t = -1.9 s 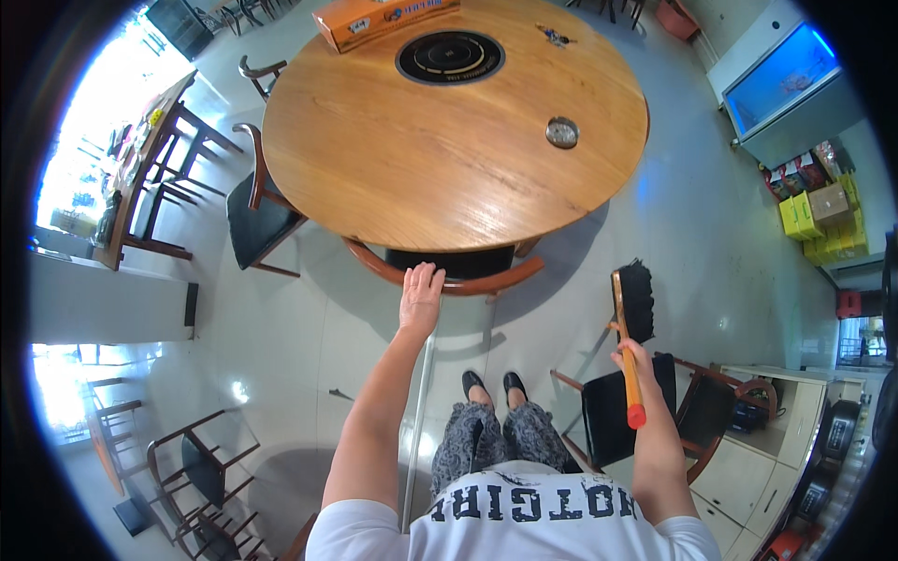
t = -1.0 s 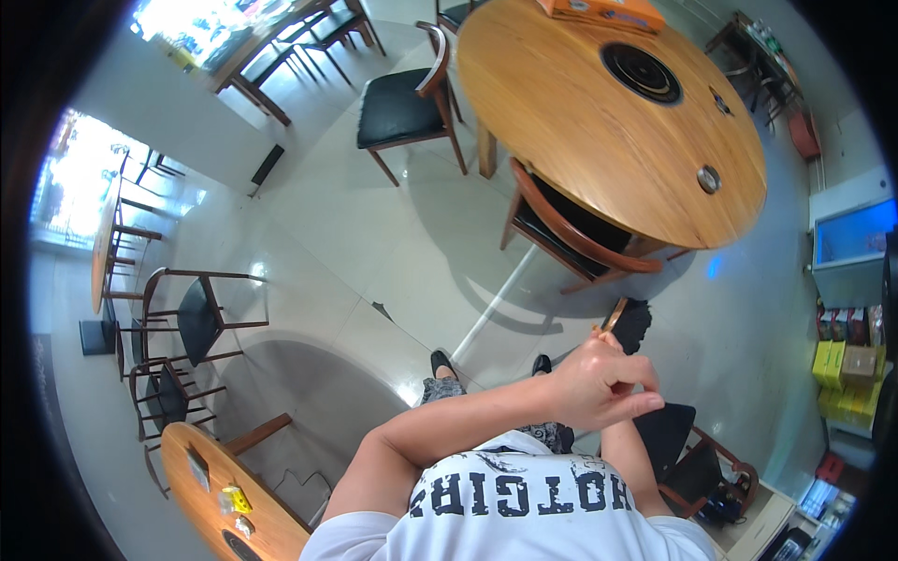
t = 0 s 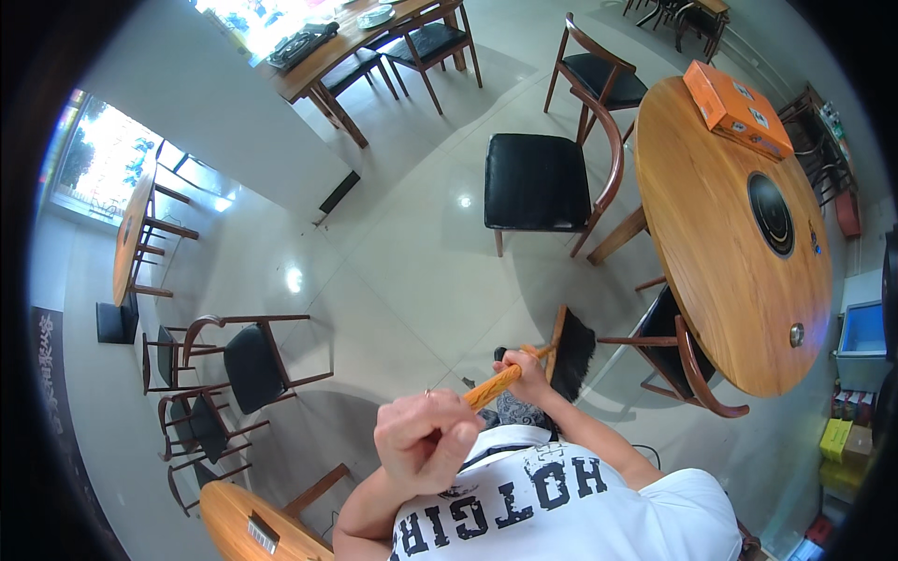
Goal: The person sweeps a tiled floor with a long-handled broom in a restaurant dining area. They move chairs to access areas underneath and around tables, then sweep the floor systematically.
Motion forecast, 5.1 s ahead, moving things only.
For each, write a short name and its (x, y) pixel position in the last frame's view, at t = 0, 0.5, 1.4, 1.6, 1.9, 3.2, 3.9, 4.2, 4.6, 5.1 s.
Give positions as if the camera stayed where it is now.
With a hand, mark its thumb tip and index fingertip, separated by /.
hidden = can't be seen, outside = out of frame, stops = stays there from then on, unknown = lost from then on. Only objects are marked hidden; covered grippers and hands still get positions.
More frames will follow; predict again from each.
broom with orange handle and black bristles: (526, 362) (502, 270) (549, 239) (557, 239) (560, 242) (497, 179) (460, 30) (514, 6) (604, 79) (603, 59)
wooden chair with black seat: (547, 180) (547, 180) (549, 181) (549, 183) (502, 140) (386, 73) stops
left hand: (471, 419)/(472, 423) (397, 187)/(420, 203) (631, 179)/(609, 186) (644, 183)/(626, 190) (549, 140)/(551, 139) (376, 74)/(376, 61) outside outside (554, 35)/(547, 38) (571, 12)/(563, 11)
right hand: (495, 366)/(509, 371) (466, 284)/(480, 285) (536, 249)/(540, 248) (550, 246)/(553, 246) (572, 251)/(569, 257) (491, 176)/(494, 182) (448, 85)/(451, 95) (510, 55)/(514, 63) (591, 111)/(594, 114) (575, 85)/(581, 90)

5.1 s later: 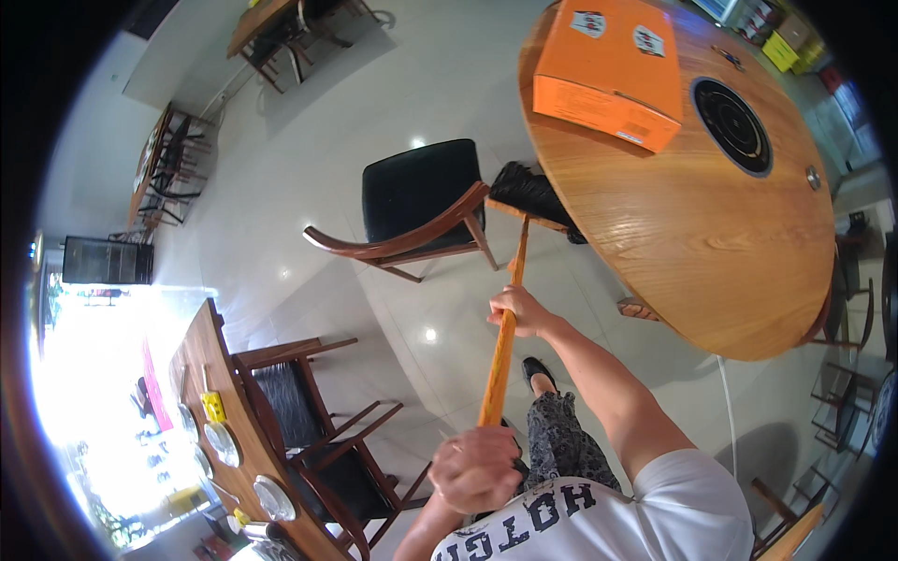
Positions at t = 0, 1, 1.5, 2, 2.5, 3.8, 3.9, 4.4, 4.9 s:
broom with orange handle and black bristles: (511, 302) (598, 451) (621, 439) (619, 440) (619, 431) (369, 352) (375, 346) (393, 410) (526, 556)
wooden chair with black seat: (418, 208) (418, 208) (418, 203) (536, 246) (577, 247) stops
left hand: (521, 463)/(506, 470) (539, 429)/(551, 410) (404, 233)/(403, 239) (535, 275)/(522, 274) (596, 283)/(581, 260) (324, 465)/(335, 477) (331, 453)/(343, 465) (379, 521)/(397, 530) outside
right hand: (490, 319)/(504, 316) (583, 459)/(589, 457) (609, 452)/(612, 447) (604, 452)/(607, 444) (610, 425)/(614, 426) (420, 339)/(411, 342) (425, 329)/(417, 334) (438, 381)/(433, 384) (570, 522)/(567, 528)

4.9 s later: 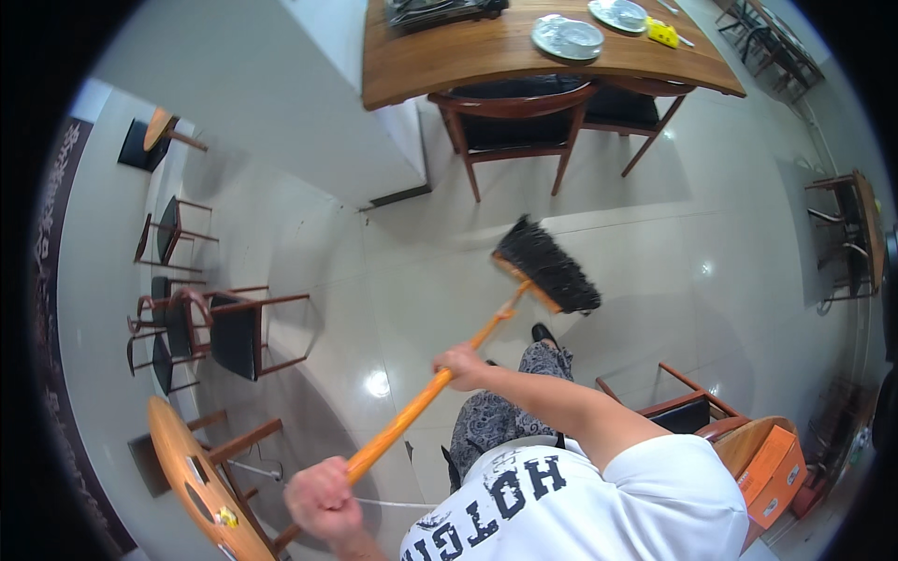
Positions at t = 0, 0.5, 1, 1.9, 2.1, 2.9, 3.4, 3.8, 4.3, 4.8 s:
broom with orange handle and black bristles: (470, 348) (361, 419) (527, 328) (518, 412) (498, 460) (447, 560) (383, 528) (319, 455) (343, 456) (320, 520)
left hand: (300, 486)/(325, 506) outside (331, 440)/(349, 467) (346, 414)/(336, 443) (373, 481)/(360, 494) (499, 546)/(486, 549) (321, 509)/(305, 512) (239, 484)/(239, 497) (297, 509)/(304, 520) outside
right hand: (446, 379)/(439, 373) (357, 431)/(349, 427) (475, 345)/(462, 338) (477, 376)/(479, 365) (466, 412)/(469, 404) (437, 530)/(437, 528) (391, 494)/(391, 492) (345, 436)/(343, 435) (380, 435)/(378, 432) (351, 500)/(351, 498)

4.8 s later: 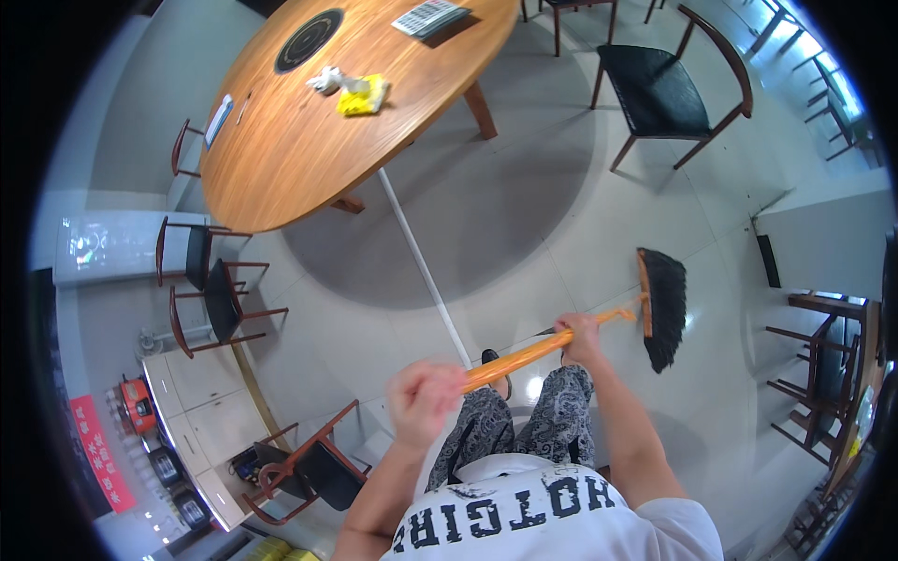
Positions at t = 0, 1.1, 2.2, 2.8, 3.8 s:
broom with orange handle and black bristles: (575, 331) (301, 406) (427, 219) (475, 219) (623, 350)
right hand: (557, 330)/(560, 329) (293, 443)/(290, 438) (421, 238)/(426, 237) (461, 241)/(464, 242) (598, 334)/(599, 339)

